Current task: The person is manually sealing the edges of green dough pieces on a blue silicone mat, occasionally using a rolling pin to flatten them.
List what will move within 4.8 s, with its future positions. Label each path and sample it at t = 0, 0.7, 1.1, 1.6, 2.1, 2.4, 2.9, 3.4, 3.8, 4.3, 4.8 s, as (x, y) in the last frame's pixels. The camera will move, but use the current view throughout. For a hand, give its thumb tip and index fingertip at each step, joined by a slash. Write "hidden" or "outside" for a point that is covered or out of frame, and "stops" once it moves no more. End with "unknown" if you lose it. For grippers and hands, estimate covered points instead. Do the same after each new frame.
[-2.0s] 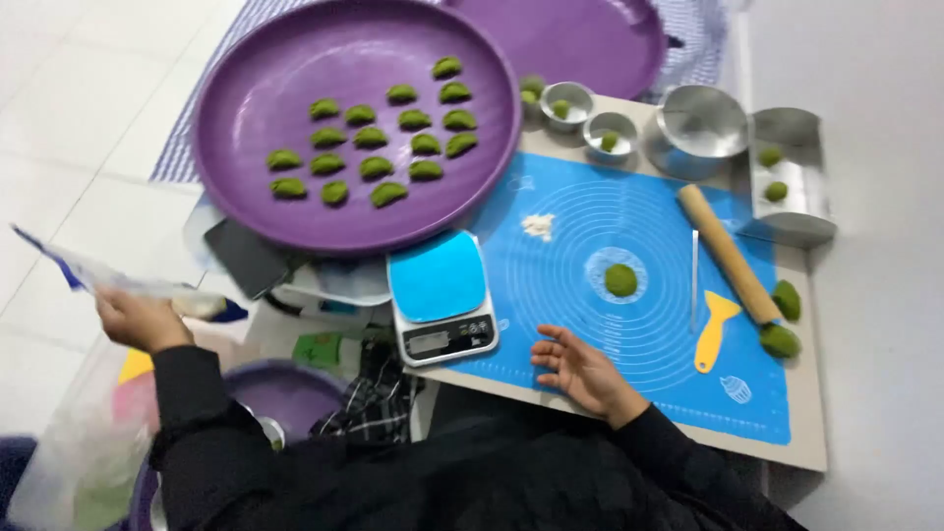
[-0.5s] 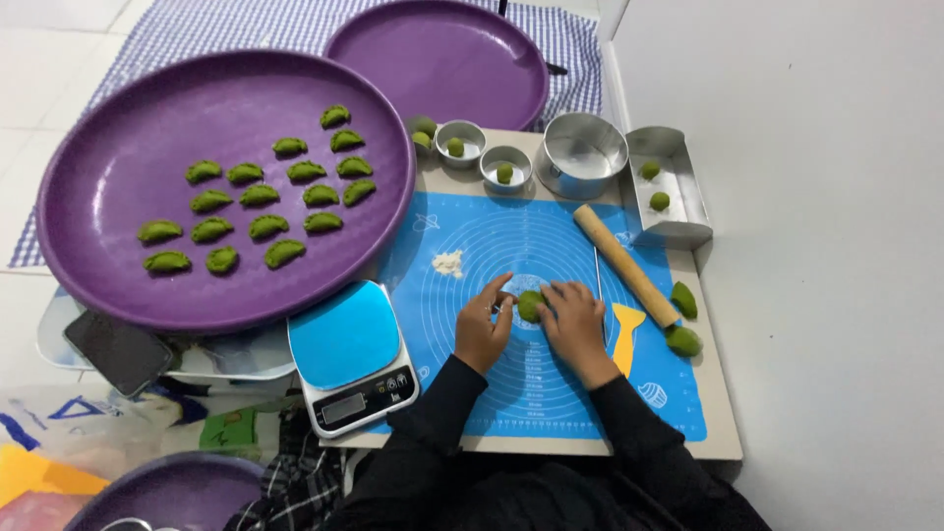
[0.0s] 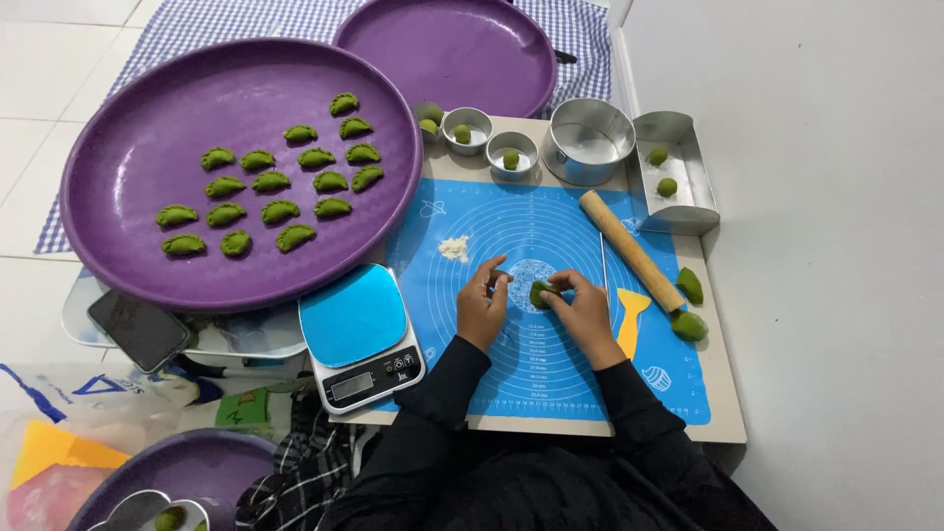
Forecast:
green dough disc: (540, 295) (487, 270) (481, 265) (453, 262) (442, 259) (473, 269) (482, 279) (527, 277) (534, 294) stops
left hand: (501, 278)/(504, 256) (473, 260)/(476, 257) (467, 258)/(469, 254) (435, 257)/(438, 248) (426, 261)/(427, 247) (459, 259)/(473, 253) (470, 258)/(489, 256) (537, 291)/(528, 269) (539, 299)/(538, 288) stops
right hand: (542, 296)/(551, 283) (500, 311)/(504, 280) (497, 316)/(511, 277) (484, 300)/(493, 263) (462, 265)/(463, 232) (469, 294)/(473, 249) (483, 308)/(484, 266) (528, 280)/(528, 266) (540, 291)/(544, 284) (533, 289)/(533, 287) (536, 287)/(535, 285)

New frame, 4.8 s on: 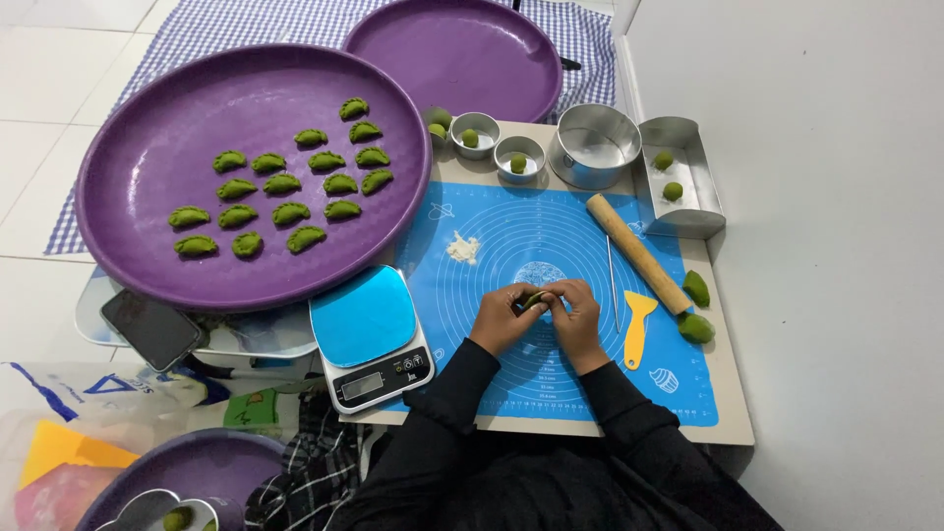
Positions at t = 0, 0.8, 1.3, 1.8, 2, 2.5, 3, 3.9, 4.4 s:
green dough disc: (534, 299) (541, 304) (543, 312) (545, 316) (541, 302) (536, 300) stops
right hand: (542, 291)/(541, 289) (550, 289)/(542, 293) (550, 291)/(549, 306) (538, 292)/(557, 314) (549, 300)/(546, 301) (539, 292)/(542, 299) (535, 294)/(540, 297) (534, 295)/(538, 281) (538, 291)/(537, 281)

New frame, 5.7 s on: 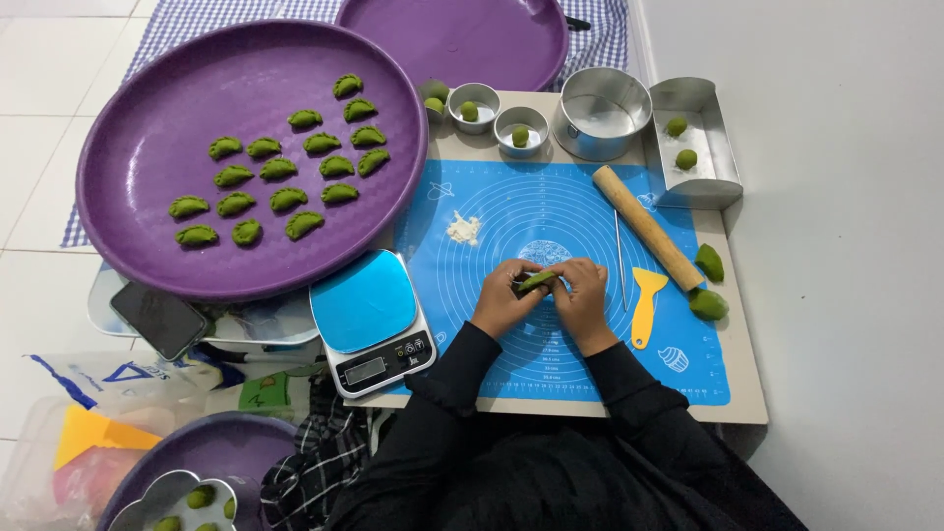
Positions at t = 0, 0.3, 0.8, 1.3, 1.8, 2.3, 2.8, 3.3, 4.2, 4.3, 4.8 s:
left hand: (542, 286)/(539, 270) (542, 286)/(541, 275) (534, 289)/(537, 285) (538, 284)/(540, 284) (539, 292)/(538, 284) (540, 285)/(537, 283) (537, 288)/(541, 292) (544, 296)/(543, 296) (536, 288)/(530, 254) (532, 289)/(528, 258) (553, 313)/(527, 272)
right hand: (542, 272)/(540, 273) (539, 272)/(539, 269) (528, 284)/(533, 264) (535, 274)/(537, 267) (537, 276)/(537, 272) (539, 274)/(540, 272) (538, 276)/(544, 279) (534, 278)/(541, 281) (551, 280)/(557, 271) (565, 273)/(570, 265) (643, 253)/(655, 226)

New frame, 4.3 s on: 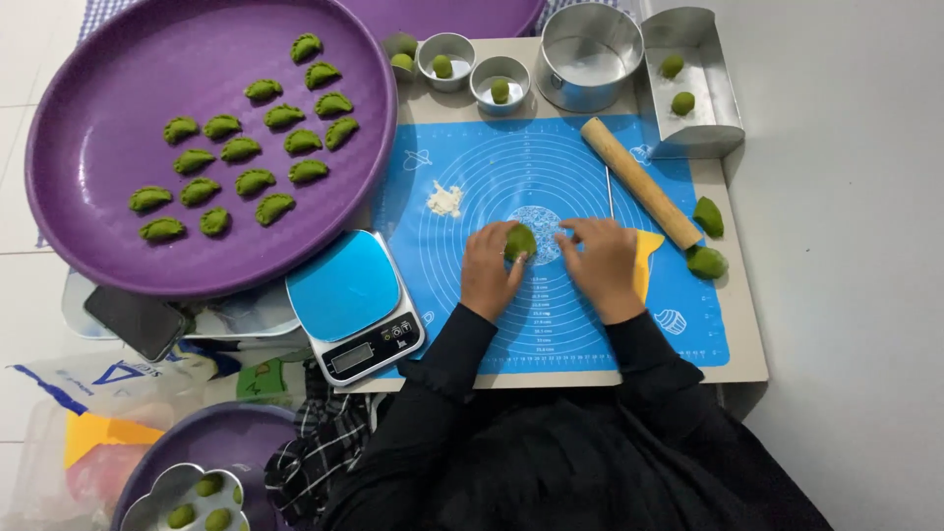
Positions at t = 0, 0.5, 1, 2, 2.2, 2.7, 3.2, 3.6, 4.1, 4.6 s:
wooden rolling pin: (642, 183) (635, 172) (524, 230) (521, 268) (519, 263) (515, 215) (517, 209) (518, 223) (522, 260) (515, 233)
left hand: (522, 255)/(516, 223) (546, 278)/(518, 236) (501, 210)/(480, 178) (499, 277)/(474, 245) (501, 277)/(472, 241) (498, 202)/(458, 169) (490, 178)/(455, 145) (504, 212)/(456, 167) (521, 291)/(470, 234) (506, 235)/(462, 193)
right hand: (557, 236)/(561, 227) (644, 206)/(656, 175) (546, 249)/(535, 221) (540, 259)/(543, 218) (535, 257)/(545, 212) (526, 182)/(539, 142) (521, 159)/(543, 121) (521, 186)/(542, 141) (535, 247)/(550, 198) (531, 205)/(538, 168)

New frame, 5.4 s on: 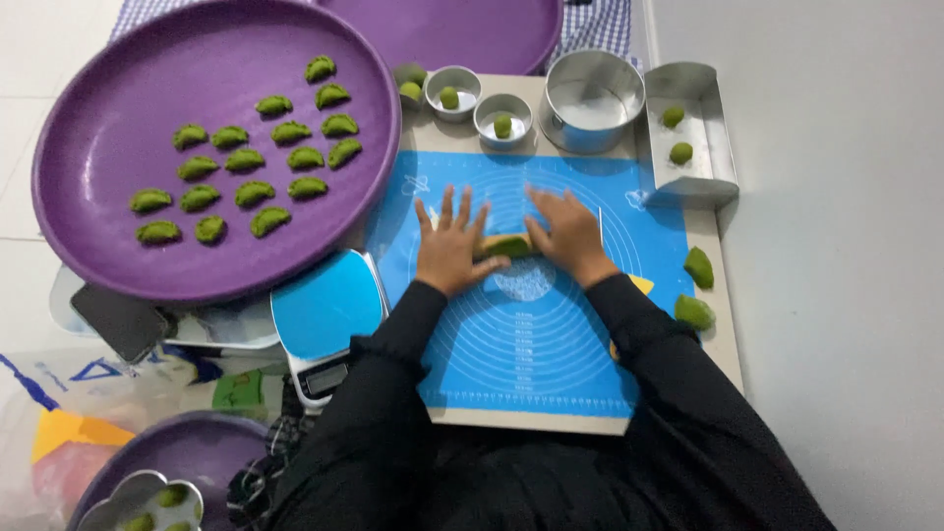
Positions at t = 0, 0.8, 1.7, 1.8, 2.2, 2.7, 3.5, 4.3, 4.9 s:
green dough disc: (510, 246) (537, 278) (530, 308) (529, 309) (533, 316) (528, 308) (530, 312) (528, 306) (514, 242)
wooden rolling pin: (507, 245) (530, 250) (663, 223) (663, 217) (652, 203) (679, 236) (729, 148) stops
left hand: (507, 264)/(487, 205) (528, 288)/(534, 278) (526, 308)/(533, 288) (526, 308)/(533, 289) (533, 308)/(533, 294) (526, 299)/(528, 285) (520, 302)/(532, 291) (527, 305)/(531, 287) (476, 275)/(472, 260)
right hand: (524, 219)/(524, 188) (577, 265)/(553, 248) (687, 260)/(697, 233) (689, 254)/(701, 228) (669, 236)/(678, 216) (681, 284)/(701, 244) (738, 178)/(738, 148) (637, 216)/(647, 190) (524, 256)/(521, 250)

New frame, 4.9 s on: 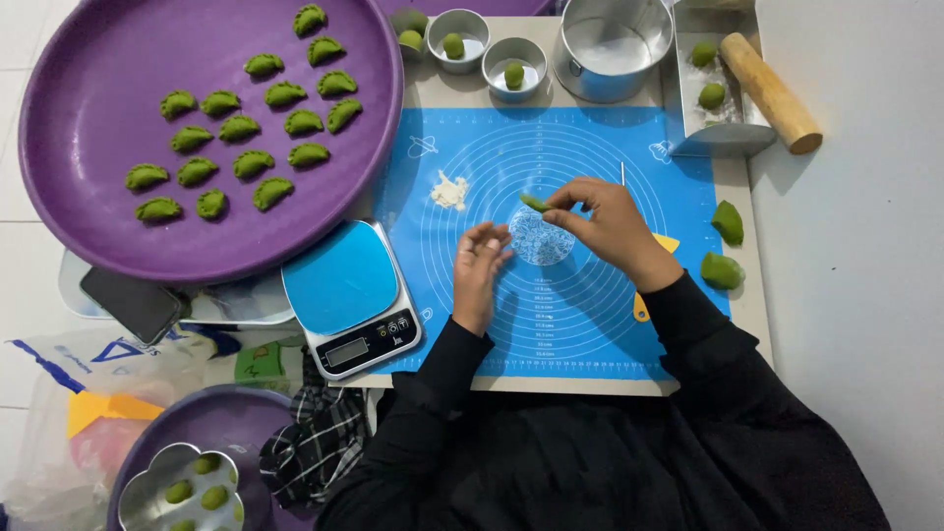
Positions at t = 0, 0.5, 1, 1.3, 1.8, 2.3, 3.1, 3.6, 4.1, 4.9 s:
green dough disc: (535, 204) (530, 214) (529, 220) (529, 227) (533, 255) (551, 279) (540, 280) (534, 231) stops
left hand: (495, 239)/(490, 223) (547, 270)/(533, 239) (536, 269)/(537, 249) (515, 247)/(517, 241) (546, 262)/(535, 243) (548, 278)/(554, 280) (552, 288)/(554, 280) (533, 276)/(533, 242) (536, 291)/(538, 247) (543, 292)/(538, 253)
right hand: (547, 218)/(544, 212) (620, 270)/(622, 252) (646, 299)/(650, 284) (576, 293)/(576, 278) (549, 258)/(546, 254) (543, 280)/(547, 262) (546, 264)/(548, 267) (536, 266)/(538, 259) (543, 279)/(542, 269) (613, 301)/(640, 264)

